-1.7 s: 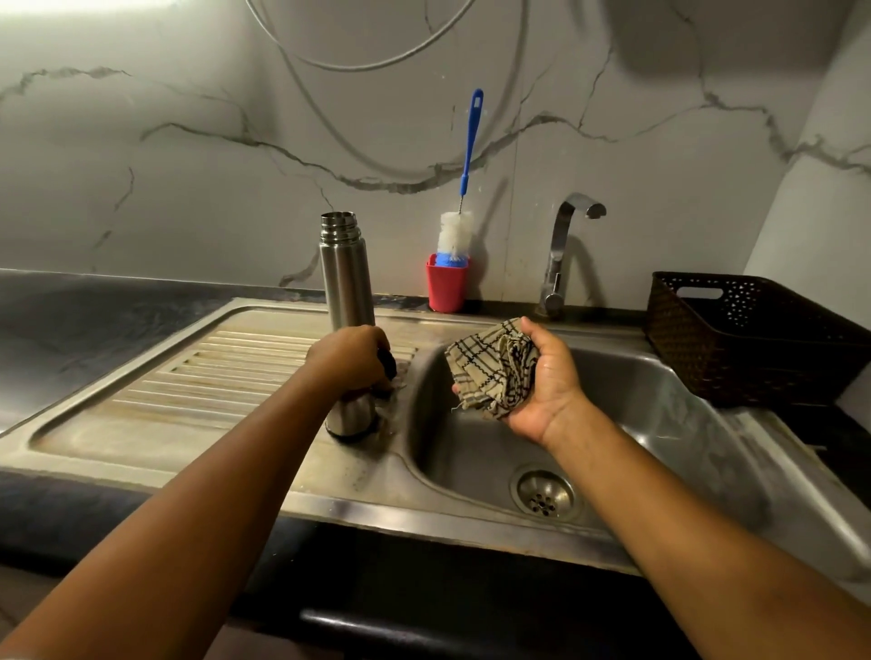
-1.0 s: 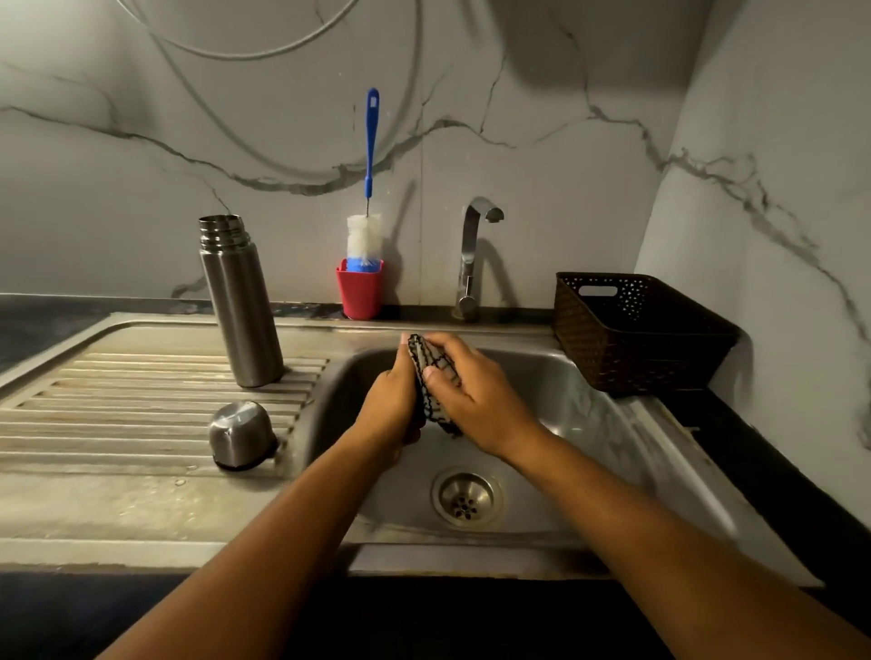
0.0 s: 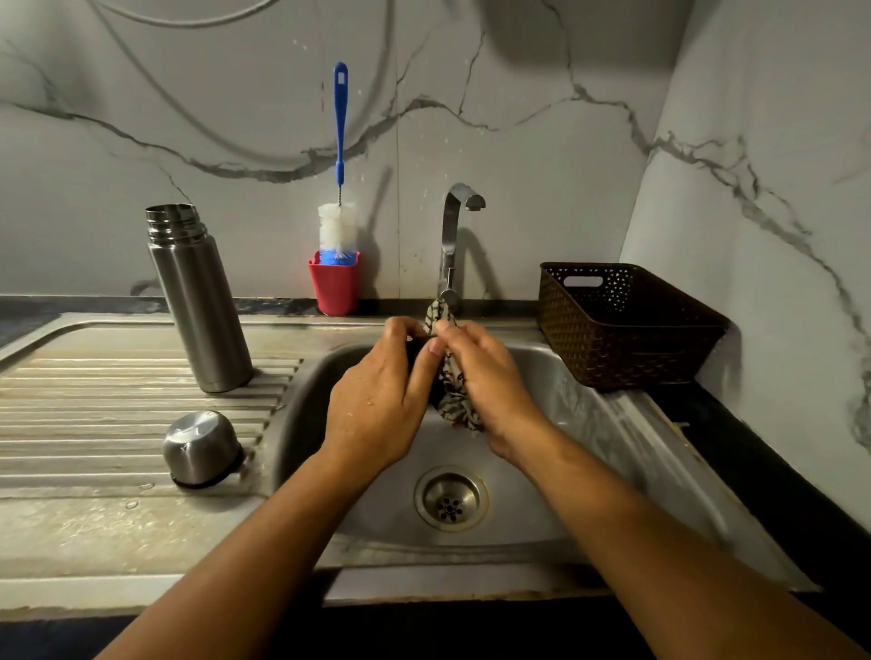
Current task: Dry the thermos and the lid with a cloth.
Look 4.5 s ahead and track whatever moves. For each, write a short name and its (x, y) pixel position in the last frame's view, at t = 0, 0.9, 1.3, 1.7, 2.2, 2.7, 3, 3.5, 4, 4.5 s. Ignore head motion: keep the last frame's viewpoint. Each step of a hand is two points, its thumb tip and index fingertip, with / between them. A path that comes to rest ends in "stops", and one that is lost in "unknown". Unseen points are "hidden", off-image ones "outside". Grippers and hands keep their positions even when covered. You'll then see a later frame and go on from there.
black thermos stopper: (419, 357) (391, 401) (417, 393) (416, 357) (414, 369) (398, 345) (395, 347) (433, 379) (430, 391) (419, 379)
checkered cloth: (450, 370) (411, 371) (433, 369) (449, 393) (435, 361) (471, 355) (436, 342) (468, 393) (466, 398) (450, 391)
left hand: (436, 338)/(425, 340) (377, 333)/(418, 359) (408, 330)/(422, 349) (438, 351)/(426, 337) (402, 330)/(430, 346) (403, 361)/(386, 331) (381, 326)/(414, 340) (448, 381)/(441, 356) (449, 406)/(445, 361) (436, 383)/(436, 358)
right hand: (442, 319)/(426, 326) (396, 354)/(405, 341) (427, 337)/(430, 331) (435, 338)/(403, 361) (454, 323)/(424, 328) (502, 321)/(468, 326) (450, 323)/(435, 290) (458, 344)/(426, 376) (442, 344)/(416, 391) (446, 338)/(416, 364)

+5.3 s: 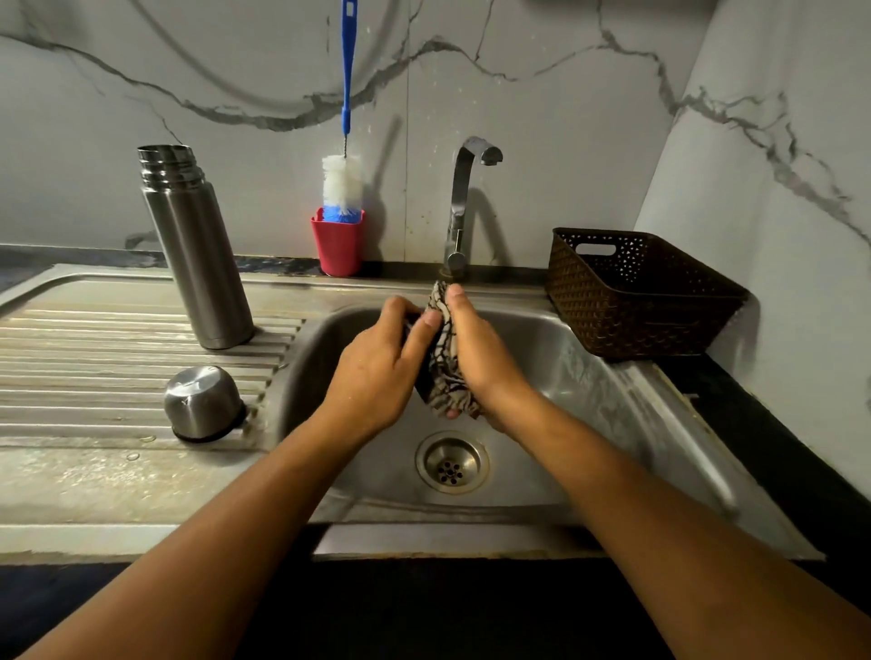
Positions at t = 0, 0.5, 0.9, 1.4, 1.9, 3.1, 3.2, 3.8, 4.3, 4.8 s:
black thermos stopper: (419, 357) (410, 352) (400, 380) (449, 332) (406, 337) (256, 332) (246, 345) (240, 351) stops
steel cup-shaped thermos lid: (203, 403) (203, 403) (203, 403) (203, 403) (203, 403) (203, 403) (203, 403) (202, 410) (409, 329) (433, 342)
checkered cloth: (444, 357) (417, 336) (402, 333) (465, 374) (428, 309) (420, 373) (419, 374) (421, 370) (459, 328) (457, 357)
left hand: (433, 309)/(425, 321) (398, 305)/(417, 329) (387, 310)/(428, 329) (457, 334)/(430, 321) (393, 312)/(418, 342) (272, 329)/(244, 316) (263, 341)/(233, 329) (242, 408)/(185, 371) (408, 284)/(417, 320) (461, 328)/(439, 317)
right hand: (454, 287)/(415, 323) (423, 300)/(404, 289) (408, 326)/(396, 280) (462, 299)/(426, 345) (433, 304)/(417, 264) (434, 310)/(401, 341) (431, 312)/(399, 342) (435, 306)/(402, 337) (485, 278)/(447, 286) (463, 301)/(420, 326)

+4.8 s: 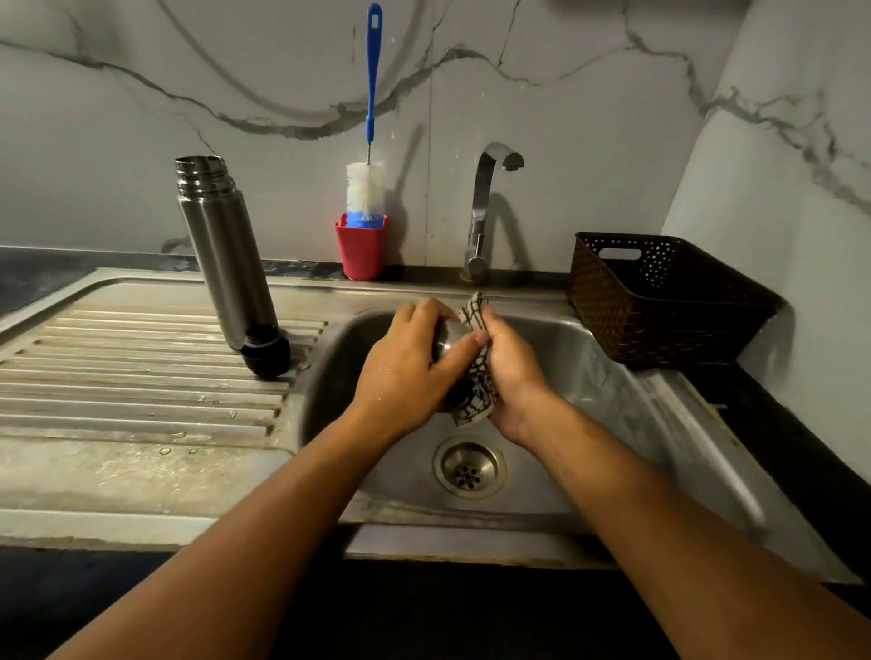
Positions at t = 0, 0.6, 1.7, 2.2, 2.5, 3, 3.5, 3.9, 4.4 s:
steel cup-shaped thermos lid: (450, 347) (395, 330) (395, 342) (410, 329) (414, 355) (412, 337) (419, 326) (419, 332) (388, 310)
checkered cloth: (475, 362) (436, 339) (427, 369) (437, 359) (431, 364) (424, 362) (432, 359) (434, 359) (439, 351)
left hand: (479, 333)/(457, 322) (382, 279)/(399, 301) (408, 296)/(430, 323) (416, 298)/(430, 308) (420, 303)/(442, 323) (411, 293)/(433, 318) (414, 304)/(441, 319) (422, 301)/(446, 318) (401, 291)/(400, 306)
right hand: (481, 306)/(438, 330) (449, 299)/(432, 298) (420, 366)/(411, 335) (434, 358)/(425, 339) (444, 371)/(423, 354) (438, 367)/(419, 342) (435, 359)/(422, 339) (438, 362)/(423, 336) (460, 350)/(437, 313)

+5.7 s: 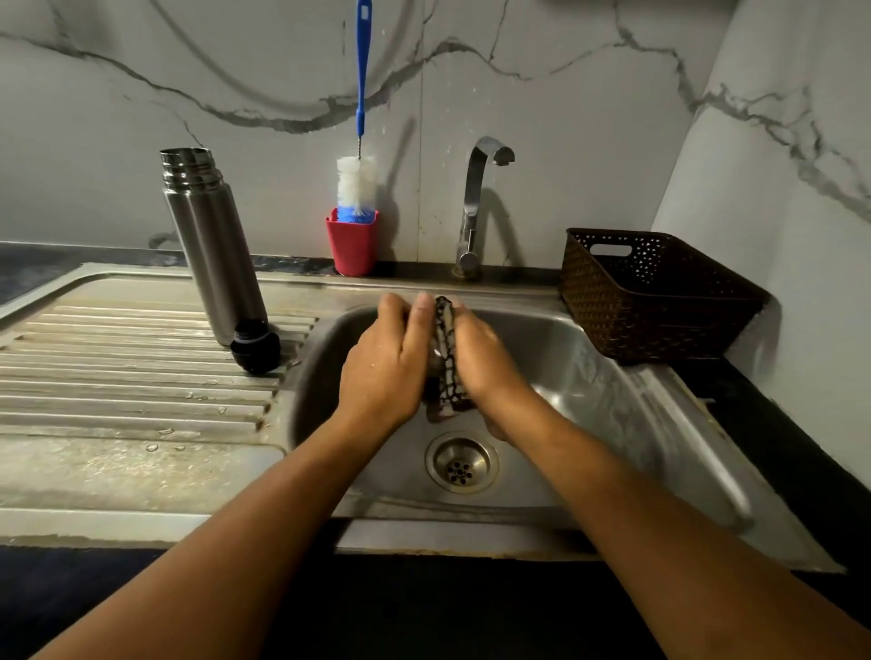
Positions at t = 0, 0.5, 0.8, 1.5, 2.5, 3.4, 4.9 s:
steel cup-shaped thermos lid: (434, 361) (391, 373) (426, 358) (481, 313) (470, 348) (426, 333) (223, 385)
checkered cloth: (448, 357) (397, 341) (447, 359) (492, 360) (497, 368) (447, 344) (378, 357)
left hand: (423, 290)/(424, 318) (379, 283)/(423, 317) (434, 293)/(454, 328) (466, 325)/(478, 323) (471, 351)/(476, 373) (435, 323)/(456, 338) (244, 340)/(197, 327)
right hand: (452, 296)/(424, 311) (406, 332)/(383, 297) (455, 306)/(436, 307) (494, 310)/(451, 325) (480, 309)/(444, 338) (451, 300)/(436, 284) (379, 326)/(355, 340)

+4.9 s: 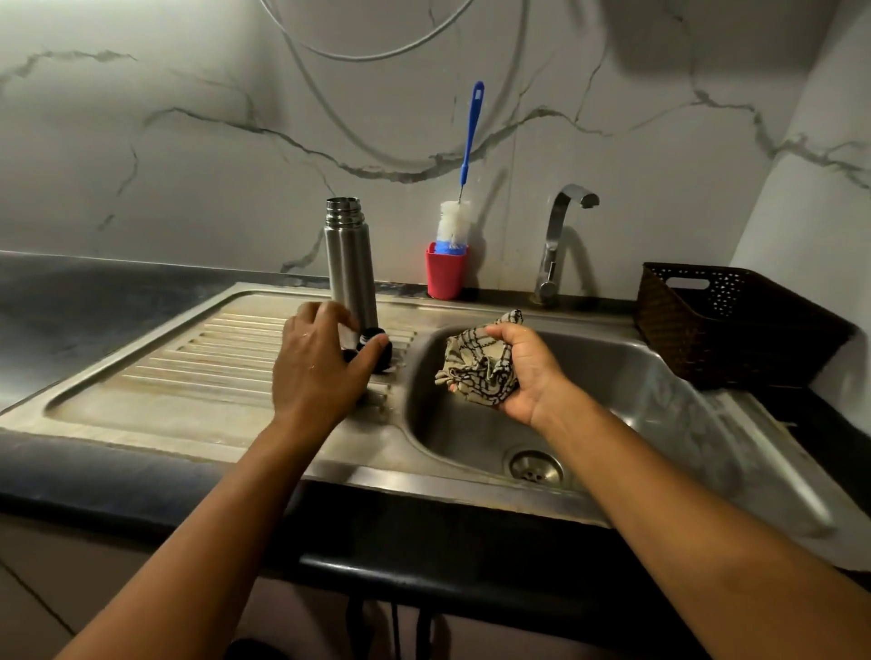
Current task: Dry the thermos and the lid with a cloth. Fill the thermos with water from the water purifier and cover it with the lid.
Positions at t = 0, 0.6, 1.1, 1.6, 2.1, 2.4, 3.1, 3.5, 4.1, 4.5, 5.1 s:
steel thermos bottle: (351, 269) (351, 269) (351, 269) (351, 269) (351, 269) (351, 269) (440, 106) outside outside outside outside
checkered cloth: (479, 362) (644, 317) (741, 297) (727, 320) (727, 320) (727, 320) (727, 320) (727, 320) hidden hidden hidden
left hand: (386, 338)/(354, 326) (634, 305)/(625, 307) (754, 232)/(748, 282) (740, 219)/(736, 246) (408, 222)/(417, 228) (343, 226)/(323, 232) (446, 38)/(417, 49) outside outside outside outside
right hand: (483, 335)/(464, 345) (666, 314)/(663, 304) (762, 253)/(759, 276) (727, 247)/(713, 258) (432, 285)/(430, 285) (361, 271)/(385, 244) (443, 68)/(452, 58) outside outside outside outside

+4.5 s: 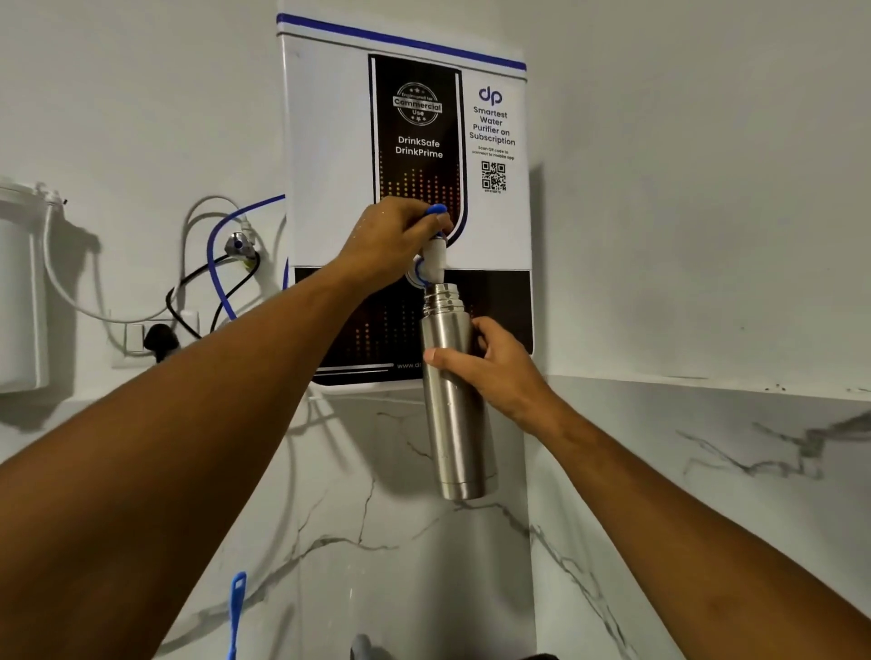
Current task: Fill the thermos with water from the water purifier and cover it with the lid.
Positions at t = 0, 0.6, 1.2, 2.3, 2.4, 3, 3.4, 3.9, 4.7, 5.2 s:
steel thermos bottle: (457, 393) (448, 406) stops
right hand: (427, 353)/(450, 327) (426, 370)/(446, 340) stops

